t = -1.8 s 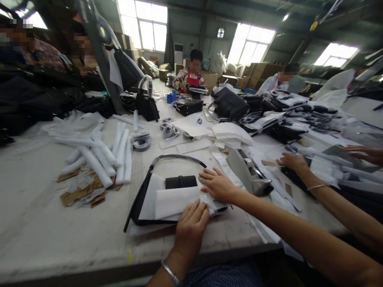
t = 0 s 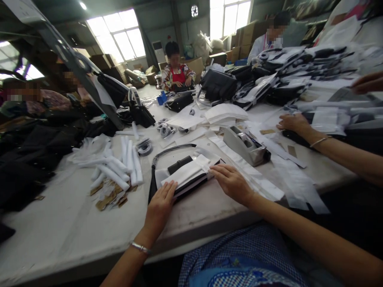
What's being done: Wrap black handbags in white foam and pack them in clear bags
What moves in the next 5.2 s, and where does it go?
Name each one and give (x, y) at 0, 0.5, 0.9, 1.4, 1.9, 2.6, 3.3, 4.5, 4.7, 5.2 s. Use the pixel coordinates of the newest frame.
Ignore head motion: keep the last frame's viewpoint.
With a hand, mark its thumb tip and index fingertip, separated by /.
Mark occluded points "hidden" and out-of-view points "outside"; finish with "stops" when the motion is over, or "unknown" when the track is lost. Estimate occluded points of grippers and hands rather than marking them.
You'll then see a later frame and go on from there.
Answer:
black handbag wrapped in white foam: (183, 175) (180, 173) (176, 170) (178, 173) (178, 172) (177, 173) (178, 170) (180, 163) (185, 168) (190, 186)
translucent wrapping strip: hidden hidden hidden hidden hidden (233, 159) (213, 181) (185, 194) (192, 217) (190, 229)
left hand: (172, 197)/(177, 183) (171, 199)/(169, 184) (173, 196)/(165, 182) (173, 197)/(168, 183) (173, 197)/(167, 183) (172, 197)/(166, 183) (171, 197)/(164, 183) (170, 187)/(164, 173) (174, 196)/(171, 181) (180, 209)/(185, 198)
right hand: (218, 178)/(207, 172) (195, 189)/(195, 178) (193, 191)/(186, 179) (250, 173)/(246, 169) (246, 172)/(244, 169) (242, 164)/(240, 165) (217, 191)/(215, 192) (196, 198)/(195, 201) (196, 226)/(192, 219) (169, 162)/(172, 160)

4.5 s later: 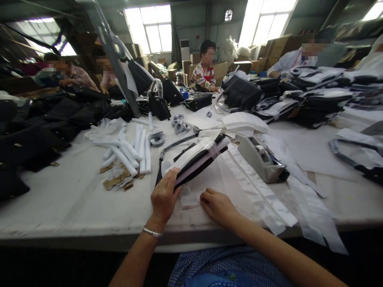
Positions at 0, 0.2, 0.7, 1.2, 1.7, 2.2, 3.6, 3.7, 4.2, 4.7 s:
black handbag wrapped in white foam: (191, 162) (196, 167) (198, 187) (200, 184) stops
translucent wrapping strip: (191, 194) (196, 219) (189, 229) (188, 226) (189, 225) (185, 227) (185, 212) (186, 213) (190, 218) (191, 220)
left hand: (180, 184)/(178, 168) (182, 193)/(183, 178) (186, 207)/(193, 198) (183, 207)/(191, 197) (184, 207)/(192, 197) (183, 207)/(192, 197) (185, 208)/(186, 194) (184, 209)/(186, 193) (184, 209)/(189, 194) (182, 209)/(190, 196)
right hand: (202, 201)/(200, 203) (199, 229)/(195, 220) (180, 159)/(183, 157) (176, 148)/(178, 150) (175, 162)/(178, 161) (172, 149)/(177, 149) (195, 233)/(188, 229) (196, 240)/(186, 236) (194, 243)/(191, 248) (199, 239)/(193, 231)

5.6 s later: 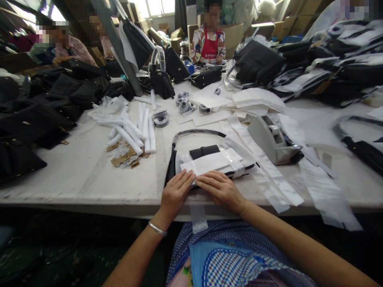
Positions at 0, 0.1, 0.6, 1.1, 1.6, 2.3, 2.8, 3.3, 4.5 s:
translucent wrapping strip: (196, 199) (197, 201) (194, 195) (199, 196) (192, 178) (190, 175) stops
right hand: (207, 190)/(196, 185) (211, 204)/(198, 198) (196, 212)/(192, 213) (203, 209)/(195, 211) (186, 168)/(189, 169) (189, 156)/(188, 156) (291, 131)/(290, 135) (280, 125)/(282, 131) (311, 160)/(310, 162)

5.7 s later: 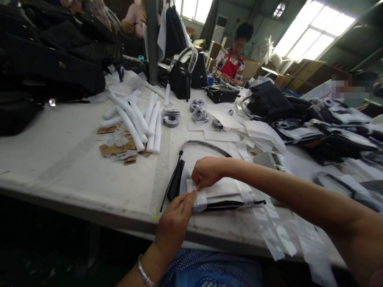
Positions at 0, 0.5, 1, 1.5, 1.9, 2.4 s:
black handbag wrapped in white foam: (212, 189) (212, 189) (212, 189) (212, 189) (212, 189) (221, 193)
left hand: (186, 206)/(196, 192) (192, 206)/(200, 198) (189, 205)/(201, 198) (190, 206)/(200, 198) (191, 208)/(201, 200) (189, 214)/(201, 208)
right hand: (200, 189)/(198, 187) (198, 189)/(195, 184) (193, 178)/(194, 168) (192, 182)/(191, 169) (189, 167)/(191, 170) (199, 201)/(195, 183)

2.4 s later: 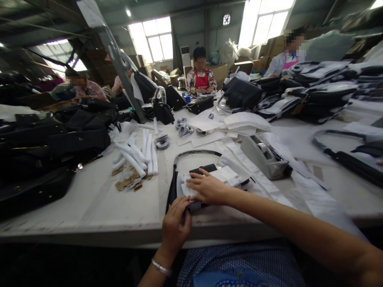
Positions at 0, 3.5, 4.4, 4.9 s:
black handbag wrapped in white foam: (207, 185) (204, 171) stops
bunch of hang tags on a string: hidden (102, 160) (167, 205) (208, 194)
left hand: (185, 210)/(192, 202) (102, 152)/(104, 153) (151, 173)/(156, 172) (192, 190)/(197, 186)
right hand: (191, 197)/(186, 185) (212, 217)/(195, 214) (179, 207)/(175, 206) (218, 188)/(212, 182)

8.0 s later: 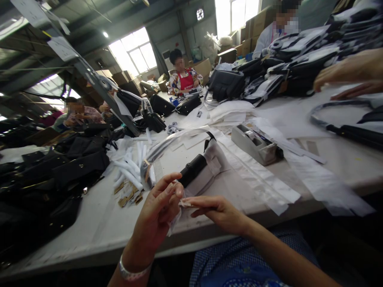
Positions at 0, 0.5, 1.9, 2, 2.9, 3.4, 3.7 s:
bunch of hang tags on a string: (181, 206) (189, 200) (199, 209) (199, 206) (190, 197) (188, 195) (187, 195)
left hand: (173, 187)/(179, 176) (172, 191)/(179, 183) (176, 208)/(188, 199) (178, 203)/(187, 190) (178, 189)/(183, 175) (173, 186)/(177, 173) (170, 186)/(175, 173)
right hand: (197, 212)/(184, 204) (214, 192)/(202, 190) (216, 190)/(206, 186) (217, 189)/(208, 187) (211, 194)/(204, 188) (215, 189)/(206, 186) (215, 190)/(206, 186)

